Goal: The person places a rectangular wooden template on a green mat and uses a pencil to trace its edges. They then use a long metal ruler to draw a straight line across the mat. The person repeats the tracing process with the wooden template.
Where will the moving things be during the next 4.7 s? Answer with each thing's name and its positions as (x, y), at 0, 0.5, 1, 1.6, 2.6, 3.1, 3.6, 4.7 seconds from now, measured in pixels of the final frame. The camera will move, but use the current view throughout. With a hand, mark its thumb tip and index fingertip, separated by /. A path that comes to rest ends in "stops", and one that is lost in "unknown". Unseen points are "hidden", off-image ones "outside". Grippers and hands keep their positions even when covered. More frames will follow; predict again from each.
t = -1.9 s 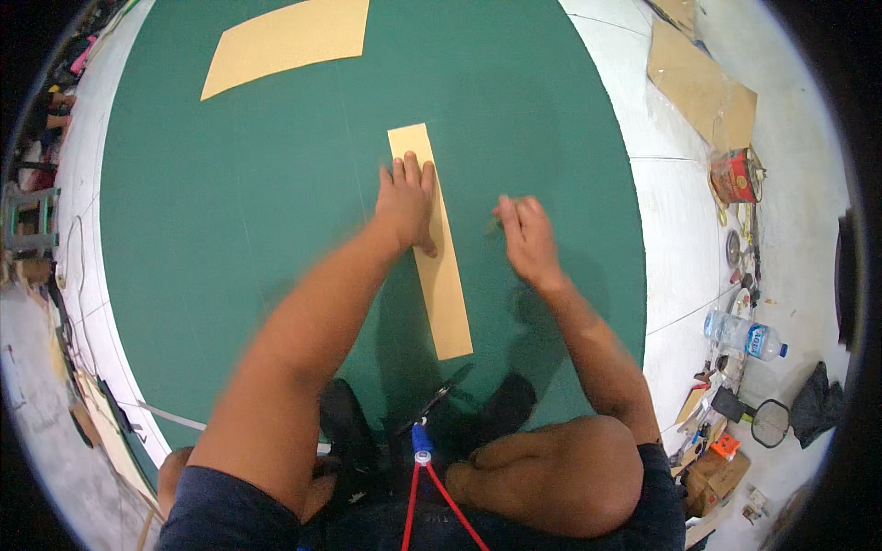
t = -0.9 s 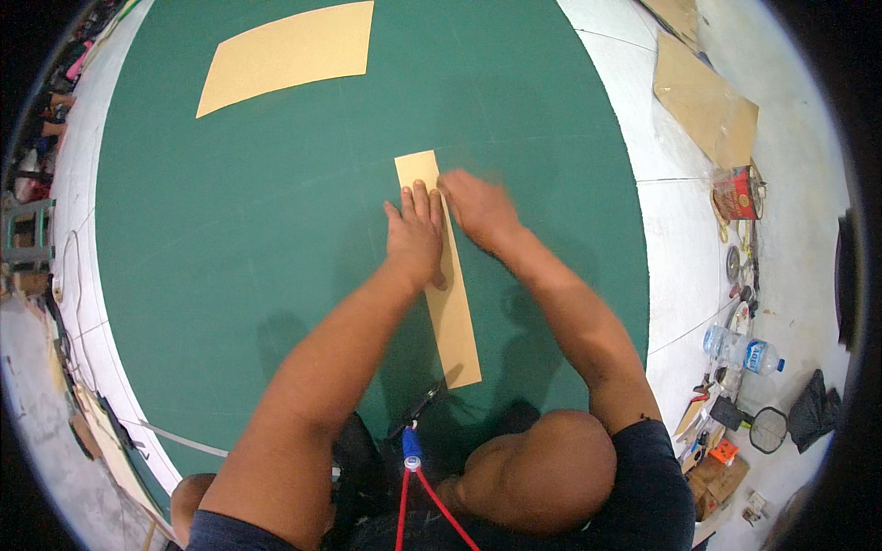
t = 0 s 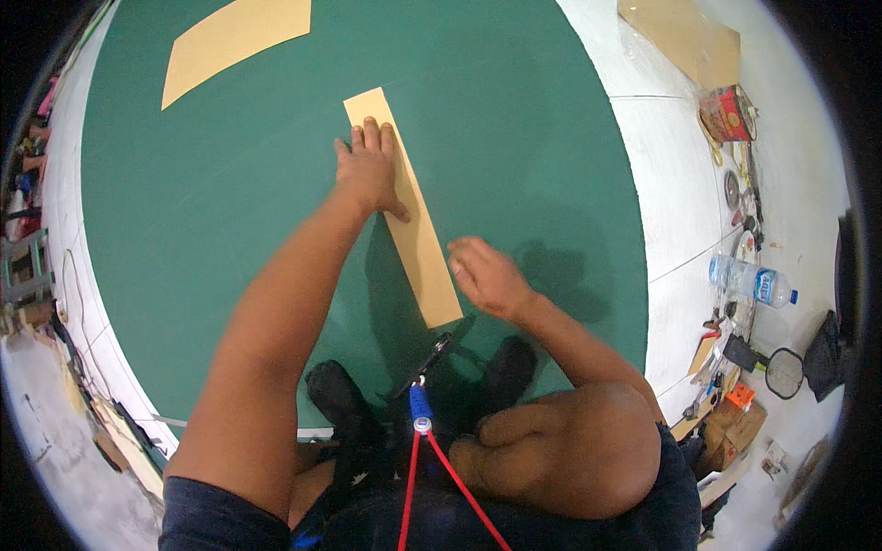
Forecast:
long narrow tan template: (405, 207) (405, 207) (405, 207) (405, 207) (404, 208) (411, 207) (459, 232) (449, 197)
yellow pencil: (456, 267) (448, 283) (460, 270) (458, 265) (483, 284) hidden hidden hidden
left hand: (399, 221)/(381, 124) (399, 231)/(406, 181) (437, 299)/(421, 223) (435, 297)/(422, 223) (439, 270)/(401, 212) (429, 247)/(383, 215) (439, 240)/(437, 235) (417, 163)/(400, 108)
right hand: (459, 272)/(451, 255) (446, 296)/(438, 276) (456, 270)/(456, 258) (461, 272)/(455, 258) (485, 283)/(479, 273) (453, 314)/(455, 293) (508, 273)/(522, 237) (484, 295)/(485, 268)

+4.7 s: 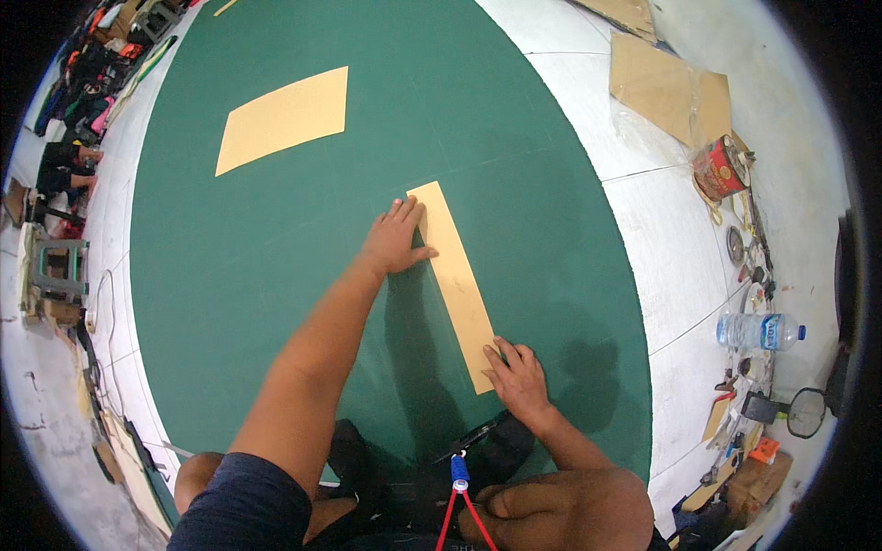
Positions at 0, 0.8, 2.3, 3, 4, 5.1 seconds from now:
left hand: (432, 254)/(418, 204) (429, 251)/(412, 197) (431, 266)/(411, 192) stops

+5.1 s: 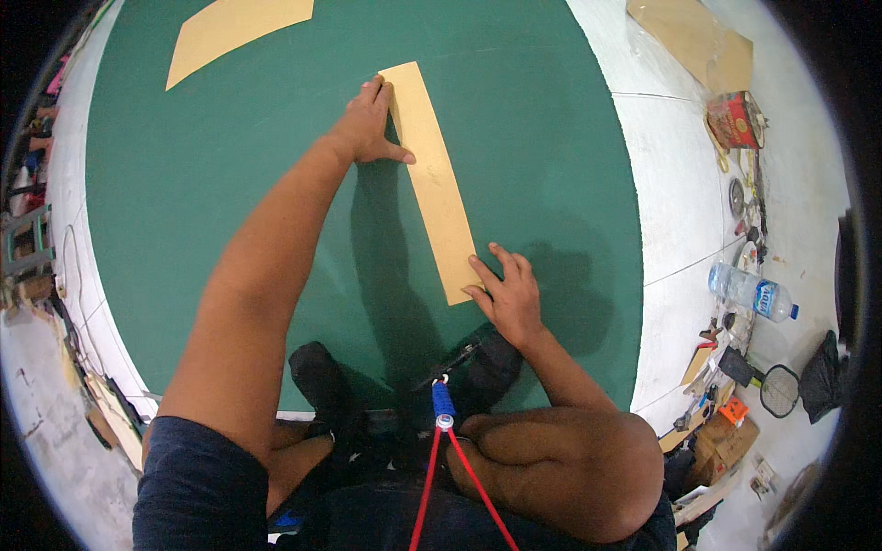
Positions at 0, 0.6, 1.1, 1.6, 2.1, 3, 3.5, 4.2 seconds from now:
yellow pencil: hidden hidden hidden (493, 127) (432, 62) (445, 140) (481, 236) hidden
left hand: (409, 163)/(385, 80) (405, 164)/(384, 81) (428, 175)/(414, 105) (432, 188)/(413, 102) (435, 191)/(420, 104) (431, 187)/(413, 101) (427, 185)/(411, 94) (452, 260)/(450, 228)
right hand: (471, 291)/(475, 259) (470, 292)/(473, 263) (470, 292)/(473, 261) (492, 111)/(496, 126) (431, 64)/(429, 60) (447, 154)/(445, 145) (476, 249)/(472, 228) (468, 275)/(464, 256)

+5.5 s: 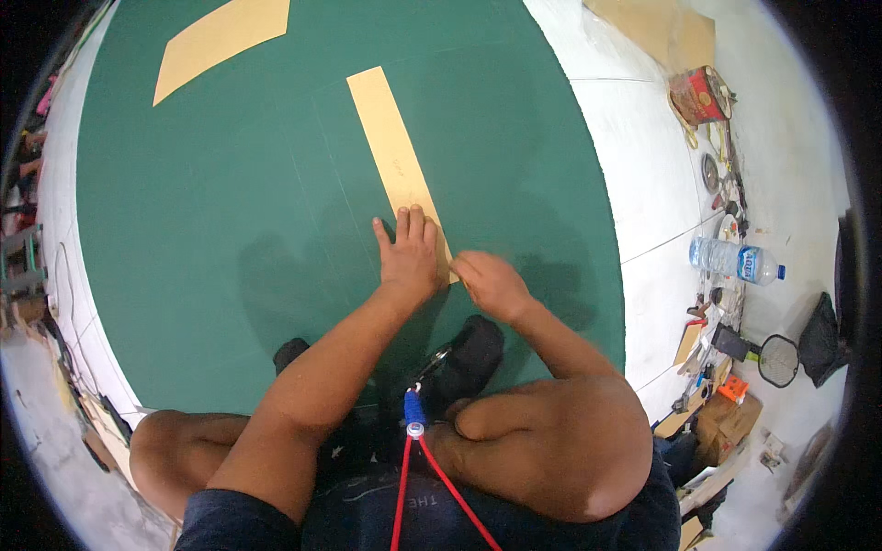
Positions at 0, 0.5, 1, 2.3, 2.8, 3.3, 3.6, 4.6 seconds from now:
long narrow tan template: (402, 176) (402, 176) (400, 173) (439, 164) stops
yellow pencil: (456, 269) (466, 280) (499, 260) hidden hidden hidden hidden hidden
left hand: (439, 274)/(425, 218) (442, 270)/(426, 212) (404, 227)/(405, 166) (425, 153)/(409, 114) (410, 121)/(396, 83) (408, 122)/(395, 82) (407, 123)/(391, 80) (410, 144)/(394, 78)
right hand: (461, 270)/(455, 259) (468, 286)/(463, 276) (507, 254)/(494, 254) (466, 262)/(475, 236) (468, 260)/(476, 233) (468, 260)/(477, 232) (470, 260)/(480, 230) (474, 263)/(485, 234)

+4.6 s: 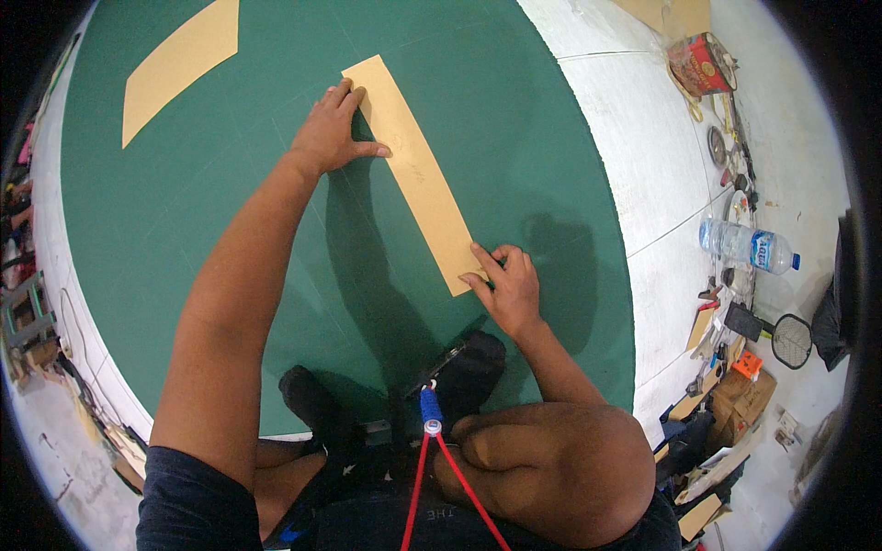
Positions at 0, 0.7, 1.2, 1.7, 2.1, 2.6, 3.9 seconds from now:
yellow pencil: hidden hidden hidden hidden hidden (480, 127) (444, 170)
left hand: (385, 158)/(359, 87) (388, 159)/(377, 90) (397, 158)/(380, 89) (393, 156)/(370, 85) (399, 166)/(376, 83) (400, 169)/(375, 83) (400, 175)/(381, 87)
right hand: (468, 279)/(476, 247) (467, 280)/(477, 249) (470, 283)/(478, 252) (468, 283)/(475, 252) (471, 280)/(479, 248) (484, 111)/(482, 117) (445, 175)/(436, 163)

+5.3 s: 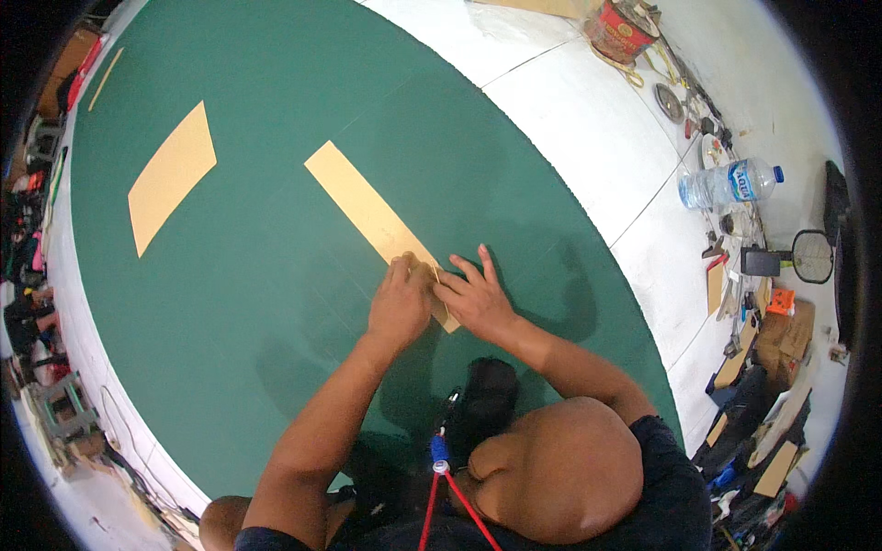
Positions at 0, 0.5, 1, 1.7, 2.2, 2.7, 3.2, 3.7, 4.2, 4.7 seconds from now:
long narrow tan template: (393, 237) (393, 237) (393, 237) (393, 237) (389, 221) (415, 215) (426, 212) stops
yellow pencil: hidden (454, 265) (447, 269) (482, 304) (504, 312) (458, 300) (496, 283) (499, 280) stops
left hand: (425, 294)/(422, 263) (452, 310)/(421, 264) (451, 309)/(422, 264) (451, 306)/(425, 262) (397, 249)/(361, 209) (419, 225)/(395, 208) (424, 228)/(398, 191) (381, 181)/(355, 154) stops
right hand: (449, 299)/(438, 287) (458, 269)/(453, 260) (455, 282)/(448, 271) (491, 316)/(484, 305) (494, 316)/(490, 305) (445, 325)/(445, 297) (485, 309)/(482, 291) (493, 303)/(485, 288) stops

